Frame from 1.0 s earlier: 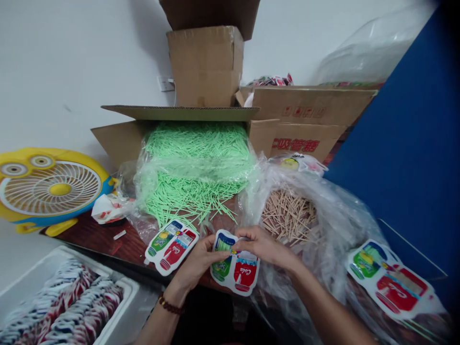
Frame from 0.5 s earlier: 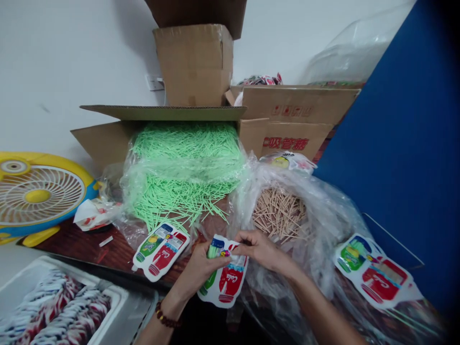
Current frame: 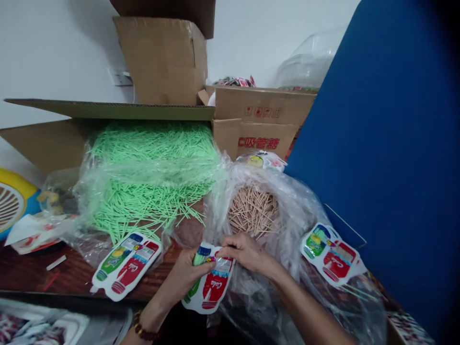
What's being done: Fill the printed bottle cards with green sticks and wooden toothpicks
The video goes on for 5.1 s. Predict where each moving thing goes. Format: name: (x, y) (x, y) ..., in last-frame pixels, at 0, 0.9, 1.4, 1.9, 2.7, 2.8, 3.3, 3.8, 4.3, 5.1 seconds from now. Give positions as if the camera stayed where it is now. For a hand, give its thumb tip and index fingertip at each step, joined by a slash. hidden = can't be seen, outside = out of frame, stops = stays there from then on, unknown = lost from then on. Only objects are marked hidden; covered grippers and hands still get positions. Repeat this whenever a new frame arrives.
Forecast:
printed Sprite and Cola bottle card: (209, 279) (214, 283) (200, 283) (203, 282) (202, 282) (202, 284) (200, 285) (203, 284) (199, 287) (201, 288)
bunch of wooden toothpicks: hidden hidden hidden hidden hidden hidden (254, 209) (252, 222) (251, 223) (248, 225)
left hand: (217, 264)/(215, 264) (220, 271)/(218, 274) (207, 265)/(205, 268) (208, 265)/(207, 267) (206, 265)/(204, 267) (206, 267)/(205, 269) stops
right hand: (218, 252)/(224, 259) (244, 220)/(245, 226) (239, 220)/(235, 219) (247, 224)/(246, 226) (253, 217)/(249, 219) (254, 217)/(249, 218) (253, 206)/(248, 207) (250, 218)/(249, 218) (251, 228)/(248, 230) (249, 224)/(247, 225)

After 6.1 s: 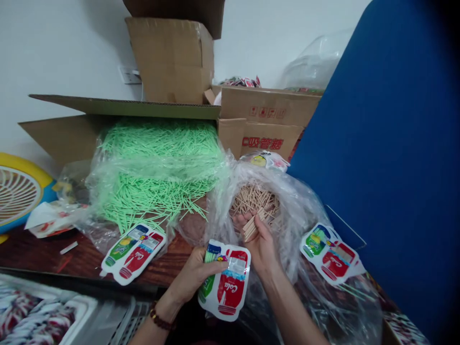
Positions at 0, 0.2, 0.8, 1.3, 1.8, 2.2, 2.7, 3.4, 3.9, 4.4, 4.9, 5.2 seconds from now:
printed Sprite and Cola bottle card: (224, 280) (223, 279) (222, 274) (222, 278) (220, 265) (216, 257) (214, 255) (213, 252) (211, 256) (215, 254) (253, 244) (325, 240)
bunch of wooden toothpicks: (253, 226) (245, 226) (244, 228) (242, 233) (233, 237) (227, 247) (225, 242) (224, 240) (223, 242) (226, 241) hidden hidden
left hand: (230, 265)/(230, 267) (227, 263)/(228, 264) (225, 261)/(224, 265) (225, 265)/(225, 267) (224, 257)/(224, 256) (221, 249)/(223, 248) (217, 246)/(215, 244) (221, 248)/(220, 244) (219, 247)/(218, 245) (221, 247)/(219, 248) (233, 250)/(233, 245) (226, 249)/(229, 246)
right hand: (255, 216)/(254, 213) (248, 218)/(245, 216) (243, 222)/(243, 217) (241, 228)/(241, 223) (241, 228)/(237, 215) (235, 236)/(229, 227) (222, 246)/(220, 236) (223, 249)/(221, 241) (224, 252)/(223, 249) (222, 250)/(220, 241) (264, 244)/(263, 240) (340, 237)/(343, 231)

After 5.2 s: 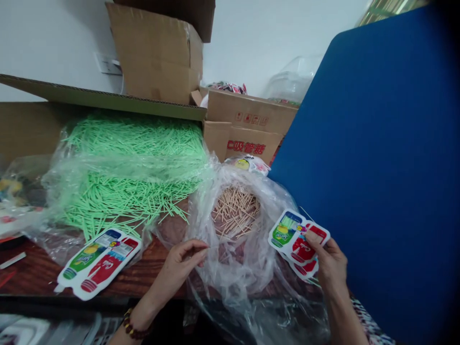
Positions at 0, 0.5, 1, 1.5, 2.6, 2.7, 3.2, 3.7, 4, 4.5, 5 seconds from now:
printed Sprite and Cola bottle card: (99, 263) (100, 259) (102, 263) (99, 262) (85, 256) (86, 256) (71, 239) (111, 265) (120, 270) (121, 282) (120, 286)
bunch of green sticks: hidden hidden hidden hidden hidden hidden (166, 211) (173, 214) (169, 214) (174, 217) (168, 223)
left hand: (206, 252)/(209, 250) (118, 247)/(120, 244) (91, 248)/(90, 240) (90, 246)/(87, 247) (78, 243)/(79, 242) (76, 243)/(76, 243) (70, 230)/(69, 231) (105, 252)/(111, 242) (115, 258)/(124, 245) (116, 265)/(123, 254) (116, 269)/(123, 257)
right hand: (310, 236)/(313, 231) (286, 229)/(291, 219) (166, 208)/(163, 212) (136, 204)/(137, 206) (118, 205)/(116, 206) (119, 202)/(117, 202) (153, 205)/(156, 204) (166, 208)/(167, 210) (166, 215)/(167, 220) (172, 211)/(171, 210) (164, 221)/(165, 220)

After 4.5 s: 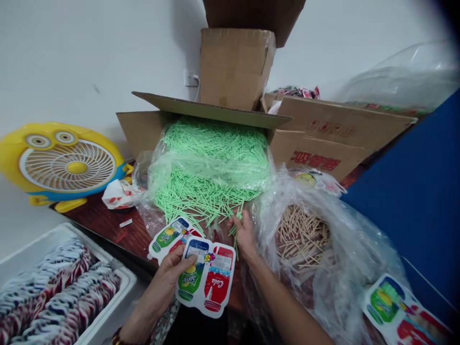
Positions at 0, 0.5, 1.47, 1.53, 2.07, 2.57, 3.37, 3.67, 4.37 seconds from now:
printed Sprite and Cola bottle card: (206, 275) (204, 278) (202, 285) (201, 286) (201, 286) (209, 291) (230, 306) (240, 316) (259, 319)
bunch of green sticks: (236, 220) (232, 225) (227, 232) (225, 231) (230, 233) (236, 235) (247, 254) (250, 256) (267, 258)
left hand: (198, 255)/(201, 246) (197, 259)/(200, 249) (195, 265)/(199, 258) (195, 265)/(199, 259) (195, 265)/(199, 257) (204, 273)/(209, 265) (233, 273)/(231, 271) (241, 277)/(236, 285) (247, 278)/(247, 283)
right hand: (236, 215)/(233, 212) (230, 223)/(229, 222) (227, 236)/(223, 234) (226, 236)/(222, 234) unknown

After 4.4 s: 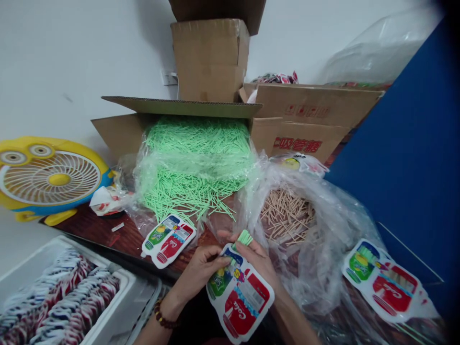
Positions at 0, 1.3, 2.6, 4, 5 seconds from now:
printed Sprite and Cola bottle card: (239, 292) (240, 264) (255, 270) (238, 268) (241, 269)
bunch of green sticks: (244, 239) (228, 249) (246, 252) (227, 252) (229, 253)
left hand: (230, 260)/(232, 265) (233, 255)/(236, 252) (263, 261)/(260, 265) (245, 258)/(243, 260) (247, 258)/(246, 261)
right hand: (241, 241)/(236, 235) (242, 248)/(240, 247) (276, 243)/(276, 251) (275, 204)/(273, 204) (283, 209)/(281, 214)

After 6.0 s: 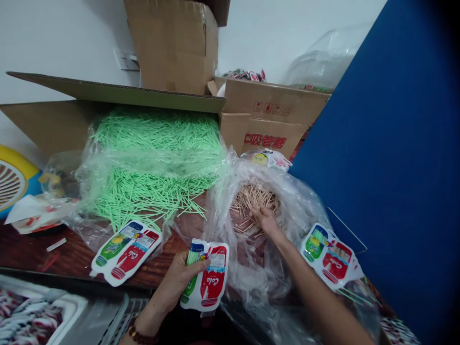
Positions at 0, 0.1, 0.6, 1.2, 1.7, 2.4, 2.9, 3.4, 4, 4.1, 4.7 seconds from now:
printed Sprite and Cola bottle card: (205, 275) (206, 274) (204, 276) (206, 277) (207, 277) (218, 278) (214, 273) (216, 276) (216, 276) (216, 275) (214, 261)
bunch of green sticks: (193, 259) (194, 258) (192, 259) (193, 260) (194, 260) (205, 257) (201, 254) (202, 257) (201, 256) (202, 256) (199, 247)
bunch of wooden toothpicks: hidden hidden (243, 220) (244, 221) (245, 221) (243, 229) (234, 243) (244, 235) (246, 236) (243, 236) (225, 252)
left hand: (211, 261)/(211, 264) (212, 261)/(211, 264) (210, 262)/(211, 263) (211, 262)/(212, 264) (214, 264)/(213, 266) (224, 267)/(225, 268) (221, 264)/(222, 261) (221, 267)/(221, 268) (221, 267)/(220, 268) (221, 265)/(221, 264) (219, 253)/(220, 250)
right hand: (252, 207)/(251, 212) (250, 205)/(248, 209) (242, 213)/(237, 217) (240, 217)/(239, 217) (245, 215)/(243, 215) (248, 222)/(244, 218) (235, 237)/(231, 236) (244, 230)/(244, 225) (244, 232)/(242, 229) (239, 236)/(234, 235) (232, 247)/(226, 228)

